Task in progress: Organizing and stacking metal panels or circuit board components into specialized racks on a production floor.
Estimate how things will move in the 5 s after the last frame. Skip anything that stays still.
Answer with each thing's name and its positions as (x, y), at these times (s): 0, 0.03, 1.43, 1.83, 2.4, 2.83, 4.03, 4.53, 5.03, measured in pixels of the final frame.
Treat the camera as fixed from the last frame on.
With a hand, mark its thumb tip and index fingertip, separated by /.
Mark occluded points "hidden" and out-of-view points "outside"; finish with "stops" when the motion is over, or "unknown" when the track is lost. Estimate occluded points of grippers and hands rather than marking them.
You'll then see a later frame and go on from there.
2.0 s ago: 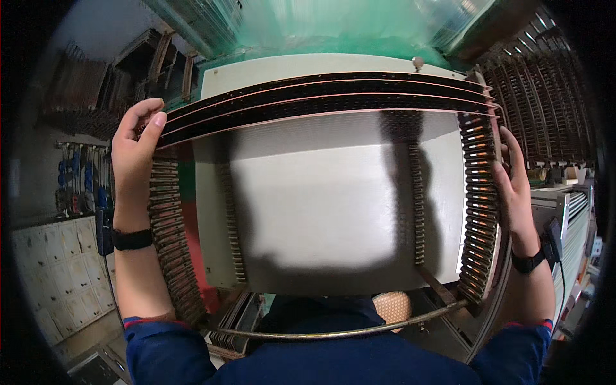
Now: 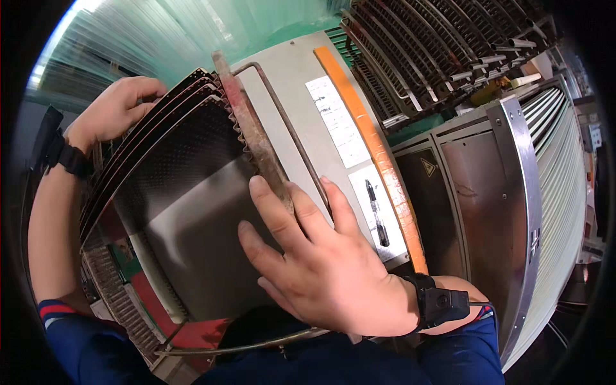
left hand: (155, 108)/(158, 101) (155, 108)/(158, 99) (231, 358)/(230, 339) (209, 333)/(213, 316) (198, 316)/(204, 303) (204, 318)/(208, 306) (201, 320)/(202, 308) (200, 317)/(196, 306) (198, 321)/(198, 311)
right hand: (278, 276)/(262, 231) (278, 276)/(262, 231) (382, 216)/(373, 199) (383, 215)/(378, 190) (383, 212)/(374, 190) (382, 210)/(376, 192) (380, 213)/(375, 189) stops

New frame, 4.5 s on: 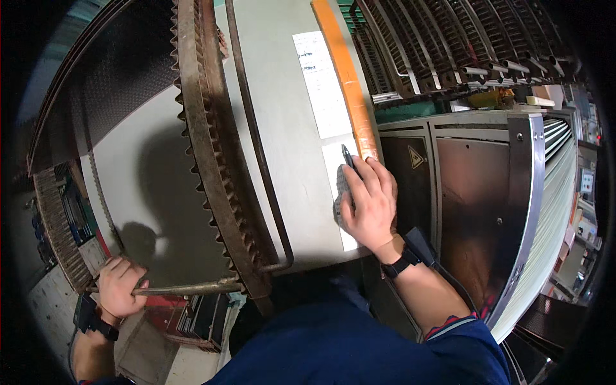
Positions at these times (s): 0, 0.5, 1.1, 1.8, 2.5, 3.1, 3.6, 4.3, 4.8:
left hand: (143, 286)/(139, 274) (142, 289)/(141, 279) (145, 289)/(144, 280) (145, 291)/(145, 281) (144, 292)/(145, 282) (143, 294)/(142, 284) (148, 294)/(143, 283) (145, 292)/(141, 286) (144, 290)/(137, 278)

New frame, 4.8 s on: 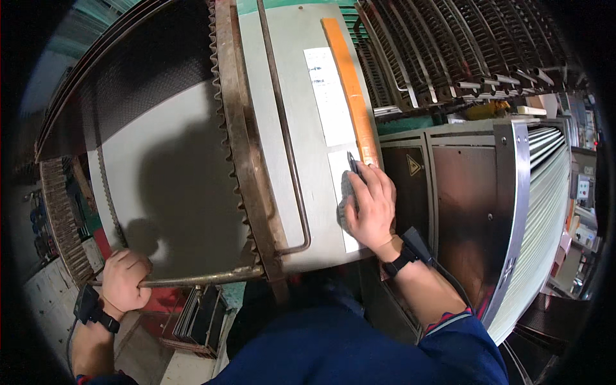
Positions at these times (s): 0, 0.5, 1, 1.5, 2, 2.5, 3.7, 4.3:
handwritten paper list: hidden hidden (357, 248) (356, 245) (356, 243) (340, 305) (259, 368) (252, 293)
left hand: (149, 286)/(143, 274) (142, 272)/(144, 264) (146, 265)/(146, 262) (140, 269)/(138, 261) (142, 268)/(140, 260) (150, 260)/(144, 252) outside/(359, 376) (220, 335)/(297, 283)
right hand: (355, 200)/(355, 174) (362, 198)/(364, 177) (386, 267)/(389, 255) (360, 242)/(371, 230) (364, 248)/(368, 242) (369, 330)/(367, 321) (362, 384)/(353, 376) (358, 373)/(367, 364)

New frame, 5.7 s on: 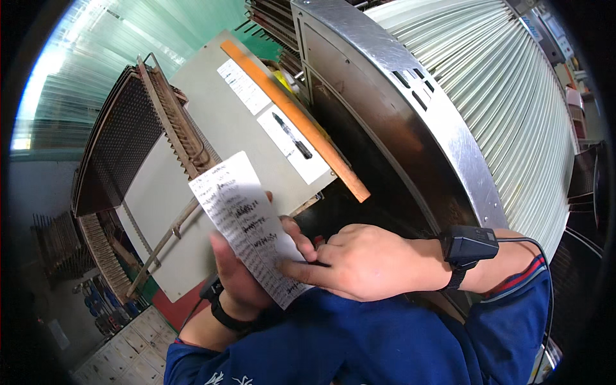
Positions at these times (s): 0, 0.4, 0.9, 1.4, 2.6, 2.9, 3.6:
handwritten paper list: (250, 229) (229, 230) (227, 241) (178, 240) (165, 249) (165, 250) (167, 238)
left hand: (197, 236)/(271, 195) (179, 226)/(234, 185) (178, 236)/(232, 196) (130, 240)/(180, 188) (124, 247)/(171, 203) (124, 247)/(172, 204) (125, 238)/(168, 186)
right hand: (325, 277)/(290, 263) (320, 279)/(287, 267) (320, 273)/(285, 262) (413, 106)/(407, 58) stops

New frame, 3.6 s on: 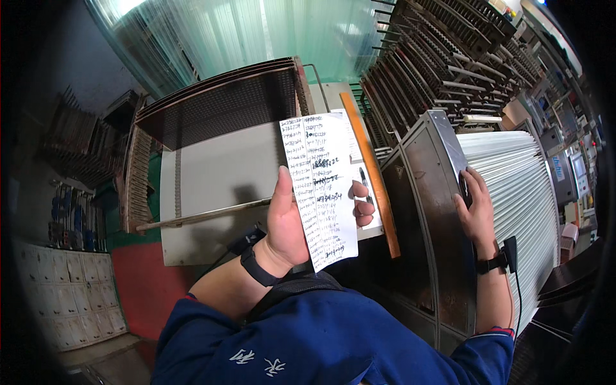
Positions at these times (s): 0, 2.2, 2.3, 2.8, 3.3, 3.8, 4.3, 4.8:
handwritten paper list: (321, 188) (326, 167) stops
left hand: (275, 164)/(350, 158) (282, 138)/(350, 131) (283, 135)/(351, 129) (284, 133)/(350, 124) (284, 133)/(347, 124) (285, 135)/(347, 125) (284, 135)/(346, 126) (283, 139)/(348, 132)

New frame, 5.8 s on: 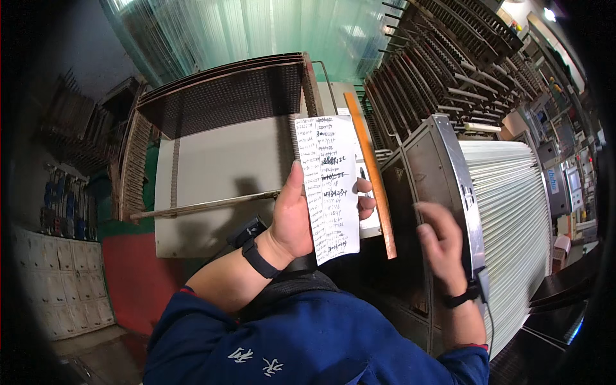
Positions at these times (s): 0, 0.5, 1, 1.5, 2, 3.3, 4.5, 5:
handwritten paper list: (328, 188) (321, 212) (328, 250) (339, 266) (360, 254) hidden hidden hidden
left hand: (288, 161)/(358, 164) (280, 179)/(329, 172) (329, 260)/(336, 239) (296, 223)/(304, 206) (262, 197)/(259, 179) (261, 195)/(261, 174) (300, 236)/(290, 223) (310, 240)/(309, 208)
right hand: (422, 228)/(422, 208) (364, 255)/(357, 251) (319, 254)/(319, 244) (348, 290)/(347, 288) (366, 258)/(366, 259) (368, 265)/(369, 260) unknown

